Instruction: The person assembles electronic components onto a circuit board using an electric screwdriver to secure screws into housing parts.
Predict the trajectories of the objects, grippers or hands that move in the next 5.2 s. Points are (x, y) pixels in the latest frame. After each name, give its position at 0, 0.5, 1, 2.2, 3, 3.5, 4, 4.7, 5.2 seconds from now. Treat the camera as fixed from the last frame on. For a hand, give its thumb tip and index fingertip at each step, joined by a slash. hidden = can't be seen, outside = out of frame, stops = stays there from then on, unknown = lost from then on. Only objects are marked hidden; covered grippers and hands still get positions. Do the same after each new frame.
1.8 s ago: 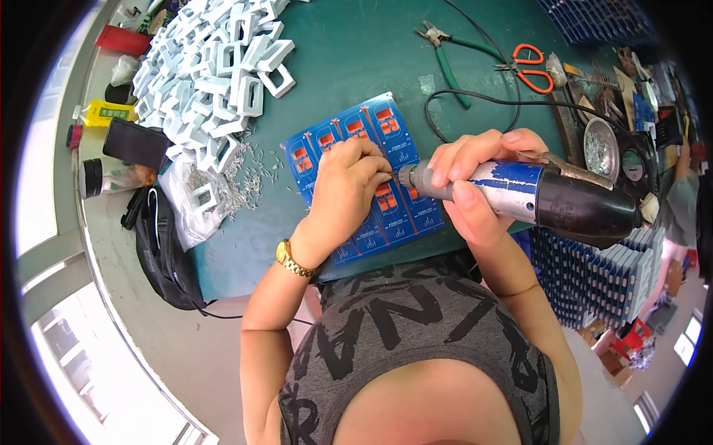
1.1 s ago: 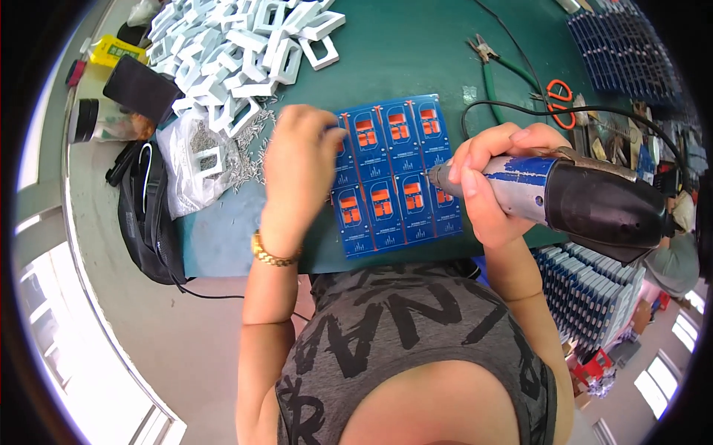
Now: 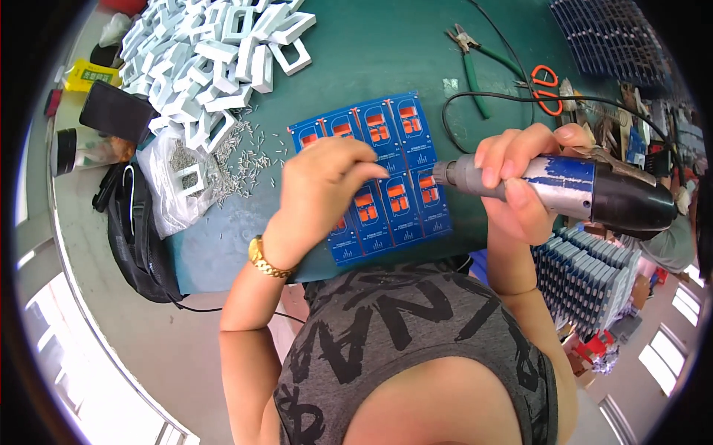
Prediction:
blue and black electric screwdriver: (563, 186) (566, 189) (558, 202) (523, 194) (577, 209) (582, 207) (583, 206) (579, 214) (574, 226)
left hand: (370, 167)/(367, 162) (410, 176)/(408, 165) (408, 180)/(405, 173) (272, 126)/(268, 122) (425, 167)/(428, 160) (424, 169)/(429, 164) (424, 169)/(425, 164) stops
right hand: (500, 188)/(563, 125) (507, 175)/(564, 129) (501, 200)/(554, 155) (426, 192)/(489, 142) (524, 181)/(590, 157) (523, 178)/(590, 155) (522, 181)/(584, 153) (512, 188)/(576, 155) (508, 212)/(569, 180)

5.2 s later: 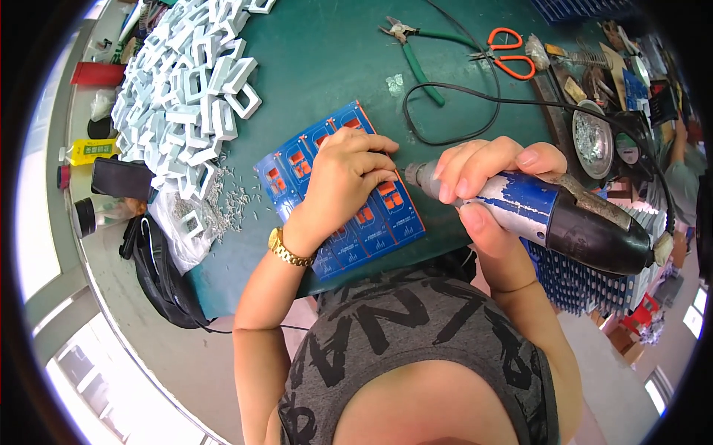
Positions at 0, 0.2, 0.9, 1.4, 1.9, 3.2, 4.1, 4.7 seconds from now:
blue and black electric screwdriver: (539, 211) (535, 211) (486, 190) (477, 169) (507, 177) (457, 212) (414, 264) (433, 236)
left hand: (390, 174)/(388, 168) (392, 173)/(390, 165) (253, 181)/(245, 182) (249, 178)/(244, 177) (301, 188)/(295, 183) (345, 197)/(340, 190) (341, 197)/(340, 194) (346, 201)/(342, 197)
right hand: (454, 210)/(518, 156) (454, 211)/(518, 158) (391, 186)/(429, 132) (396, 181)/(432, 116) (426, 189)/(469, 101) (371, 217)/(417, 142) (347, 248)/(357, 211) (363, 244)/(385, 187)

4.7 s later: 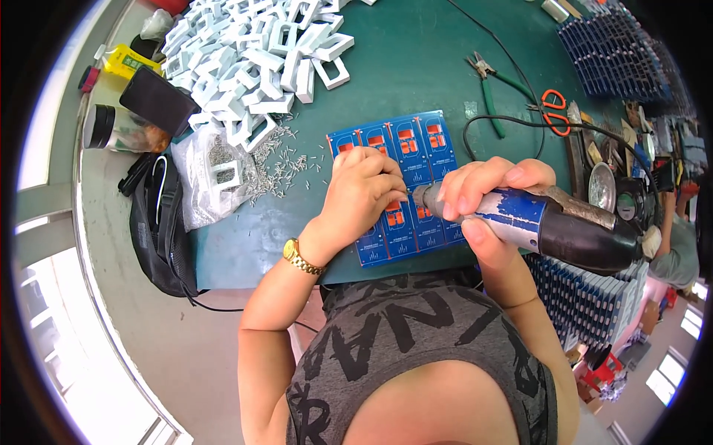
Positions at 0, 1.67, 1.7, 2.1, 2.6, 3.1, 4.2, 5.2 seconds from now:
blue and black electric screwdriver: (530, 220) (526, 199) (530, 200) (533, 191) (521, 190) (512, 197) stops
left hand: (398, 197)/(398, 191) (307, 156)/(305, 151) (312, 160)/(310, 156) (375, 199)/(376, 193) (375, 198)/(375, 191) (375, 198)/(375, 191) (380, 202)/(376, 195) (367, 198)/(372, 194)
right hand: (456, 225)/(511, 175) (443, 210)/(482, 144) (450, 211)/(494, 144) (463, 198)/(504, 134) (450, 194)/(492, 136) (433, 197)/(484, 139) (445, 189)/(499, 134) (441, 195)/(487, 141)

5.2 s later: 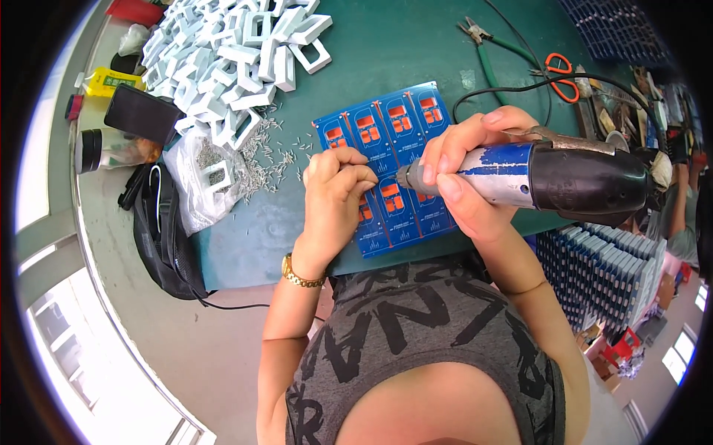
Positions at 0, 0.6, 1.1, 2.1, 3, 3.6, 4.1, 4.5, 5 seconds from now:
blue and black electric screwdriver: (524, 176) (530, 185) (520, 183) (533, 203) (523, 220) (523, 220) (524, 220) (522, 225) (527, 216)
left hand: (364, 184)/(368, 179) (365, 188)/(368, 178) (367, 189)/(368, 180) (302, 148)/(295, 145) (304, 139)/(295, 138) (299, 129)/(292, 131) (372, 178)/(364, 172) stops
right hand: (435, 178)/(482, 112) (440, 180)/(494, 118) (428, 183)/(482, 115) (442, 197)/(503, 136) (436, 214)/(493, 153) (435, 217)/(490, 156) (434, 209)/(493, 155) (430, 214)/(489, 160) (436, 203)/(498, 146)

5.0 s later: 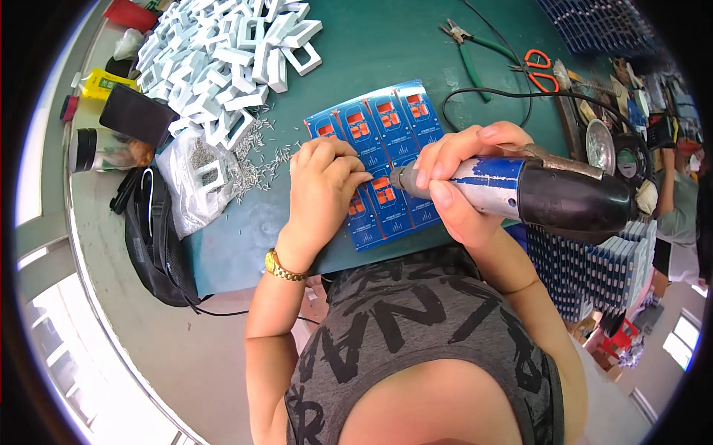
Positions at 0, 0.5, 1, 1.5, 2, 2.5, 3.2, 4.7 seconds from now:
blue and black electric screwdriver: (515, 189) (504, 179) (513, 192) (467, 178) (461, 168) (522, 178) (519, 190) (441, 170)
left hand: (363, 178)/(356, 171) (360, 176)/(358, 170) (297, 156)/(289, 148) (283, 174)/(279, 156) (269, 160)/(264, 160) (332, 163)/(330, 157) (361, 179)/(363, 172) (306, 134)/(301, 128)
right hand: (427, 185)/(481, 126) (419, 177)/(469, 113) (429, 188)/(485, 129) (409, 180)/(429, 143) (399, 179)/(440, 112) (447, 175)/(496, 119) (433, 179)/(489, 122) (355, 199)/(367, 130)

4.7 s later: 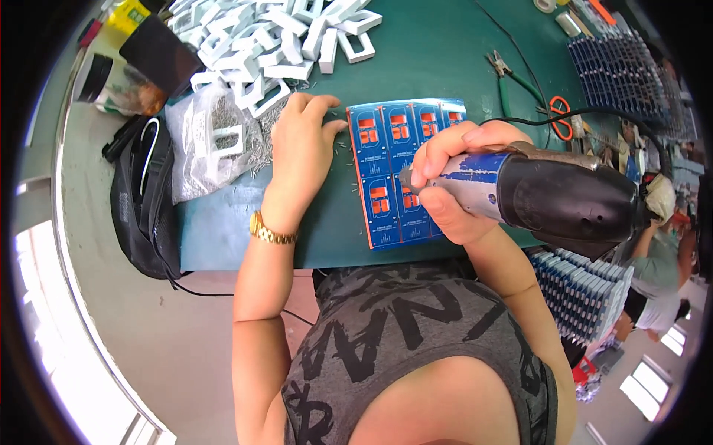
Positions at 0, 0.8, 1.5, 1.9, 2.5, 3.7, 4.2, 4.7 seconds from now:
blue and black electric screwdriver: (505, 188) (527, 155) (548, 223) (542, 234) (529, 255) (531, 244) (525, 261) (512, 277)
left hand: (339, 121)/(336, 113) (327, 134)/(326, 131) (393, 215)/(395, 207) (390, 213)/(393, 208) (392, 216)/(393, 210) (375, 217)/(391, 207) (382, 234)/(394, 213) (375, 233)/(393, 215)
right hand: (409, 196)/(453, 135) (472, 158)/(510, 93) (508, 223)/(548, 170) (492, 225)/(542, 180) (461, 250)/(519, 207) (490, 248)/(557, 204) (481, 265)/(543, 223) (464, 294)/(531, 258)

